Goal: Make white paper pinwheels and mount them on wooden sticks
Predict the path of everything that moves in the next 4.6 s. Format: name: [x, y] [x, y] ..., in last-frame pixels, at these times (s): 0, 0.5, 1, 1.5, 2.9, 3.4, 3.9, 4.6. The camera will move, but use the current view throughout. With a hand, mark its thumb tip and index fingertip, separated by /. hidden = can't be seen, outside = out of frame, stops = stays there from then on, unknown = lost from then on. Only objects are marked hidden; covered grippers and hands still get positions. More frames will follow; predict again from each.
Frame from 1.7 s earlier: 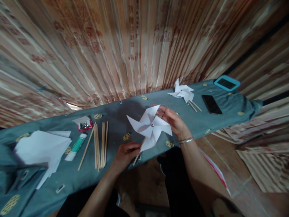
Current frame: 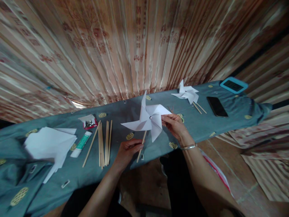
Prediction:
white paper pinwheel on wooden stick: [150, 119] [146, 116] [144, 113] [133, 107] hidden [184, 95] stops
square white paper sheet: [54, 145] [54, 145] [54, 145] [54, 145] [54, 145] [54, 145] [54, 145] [49, 149]
left hand: [144, 145]/[144, 142] [143, 142]/[143, 139] [143, 140]/[142, 136] [140, 134]/[137, 131] [135, 149]/[138, 146] [137, 161]/[138, 172] unknown
right hand: [160, 118]/[161, 117] [156, 123]/[154, 121] [156, 120]/[150, 126] [135, 147]/[137, 147] unknown

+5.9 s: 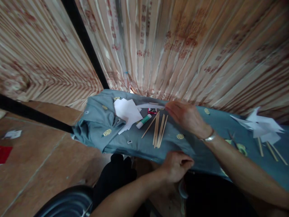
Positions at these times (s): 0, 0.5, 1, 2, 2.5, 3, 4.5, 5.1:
square white paper sheet: [151, 106] [186, 138] [192, 137] [186, 135] [186, 135] [189, 136] [187, 136] [207, 130]
left hand: [193, 164]/[197, 164] [174, 143]/[176, 131] [182, 144]/[184, 141] [188, 162]/[187, 145] [188, 163]/[186, 145] [188, 161]/[186, 145] [175, 160]/[177, 146] [183, 156]/[190, 142]
right hand: [166, 111]/[165, 111] [204, 149]/[196, 144] [207, 147]/[203, 145] [195, 136]/[196, 136] [195, 136]/[198, 131] [203, 146]/[211, 137] [202, 145]/[201, 141] [216, 148]/[213, 147]

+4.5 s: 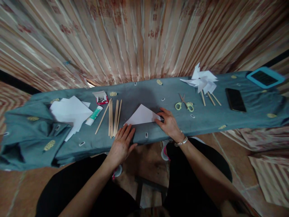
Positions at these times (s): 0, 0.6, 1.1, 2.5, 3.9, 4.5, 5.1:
square white paper sheet: [142, 116] [154, 104] [140, 115] [143, 124] stops
left hand: [135, 142]/[135, 129] [138, 136]/[137, 122] [137, 126]/[140, 127] [132, 130]/[131, 119] [145, 142]/[147, 130] [132, 147]/[135, 134] [127, 151]/[129, 136]
right hand: [156, 119]/[156, 116] [163, 117]/[162, 117] [154, 131]/[146, 128] [154, 124]/[155, 126] [149, 128]/[151, 119] [157, 128]/[157, 119] [168, 124]/[162, 117]

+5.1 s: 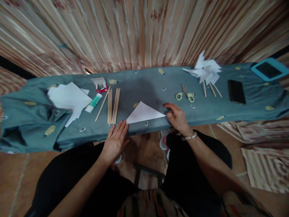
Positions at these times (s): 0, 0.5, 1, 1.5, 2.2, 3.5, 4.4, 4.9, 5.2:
square white paper sheet: [143, 113] [143, 113] [142, 113] [142, 113] [141, 108] [145, 101] [141, 86] [136, 82] [121, 75]
scissors with light green handles: [185, 94] [185, 94] [185, 94] [185, 94] [185, 94] [185, 94] [183, 92] [173, 95] [151, 102]
left hand: [127, 138]/[129, 124] [126, 138]/[129, 124] [126, 138]/[129, 124] [127, 138]/[129, 124] [129, 137]/[128, 122] [131, 103]/[132, 98] [128, 88]/[128, 86] [123, 83]/[124, 83] [107, 79]/[108, 78]
right hand: [168, 113]/[162, 106] [153, 112]/[152, 109] [154, 112]/[153, 110] [157, 113]/[156, 113] [159, 109]/[158, 110] [160, 97]/[157, 100] [183, 94]/[188, 93] [174, 99]/[174, 97] [151, 104]/[149, 103]

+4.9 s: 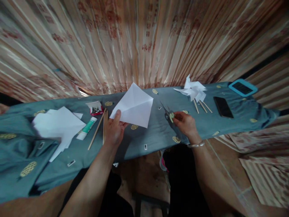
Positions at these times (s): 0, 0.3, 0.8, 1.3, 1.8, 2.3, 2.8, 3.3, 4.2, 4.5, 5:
square white paper sheet: [134, 107] [119, 101] [119, 101] [124, 102] [123, 102] [124, 103] [124, 103] [124, 103] [132, 107] stops
scissors with light green handles: [169, 114] [149, 125] [142, 134] [143, 133] [143, 133] [143, 133] [143, 134] [142, 134] [144, 131] stops
left hand: [121, 109]/[122, 108] [105, 106]/[106, 104] [104, 107]/[105, 104] [109, 108]/[112, 106] [108, 108]/[112, 107] [109, 108]/[113, 107] [109, 108]/[113, 107] [109, 108]/[113, 108] [118, 109]/[121, 109] stops
right hand: [171, 118]/[171, 116] [151, 129]/[148, 126] [144, 139]/[137, 137] [145, 138]/[138, 136] [145, 138]/[138, 135] [145, 138]/[138, 136] [143, 141]/[138, 137] [143, 141]/[138, 137] [144, 138]/[140, 134] stops

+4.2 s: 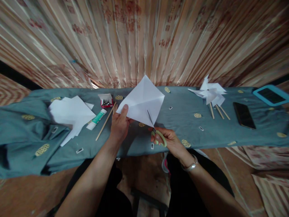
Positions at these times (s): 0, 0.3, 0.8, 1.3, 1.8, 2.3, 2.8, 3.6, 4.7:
square white paper sheet: [144, 102] [143, 102] [144, 102] [148, 104] [148, 105] [148, 105] [148, 105] [136, 102] [158, 110]
scissors with light green handles: [154, 129] [154, 129] [154, 129] [156, 128] [156, 129] [156, 128] [157, 128] [177, 127] [176, 111]
left hand: [129, 103]/[132, 103] [129, 103]/[131, 104] [129, 102]/[131, 103] [133, 105]/[135, 106] [134, 105]/[135, 106] [135, 106]/[135, 107] [134, 105]/[135, 106] [122, 103]/[123, 104] [157, 124]/[153, 116]
right hand: [153, 136]/[148, 132] [153, 137]/[148, 133] [153, 136]/[149, 133] [155, 134]/[152, 134] [155, 134]/[153, 134] [155, 134]/[154, 134] [154, 134]/[154, 135] [181, 134]/[168, 129] [166, 115]/[170, 110]

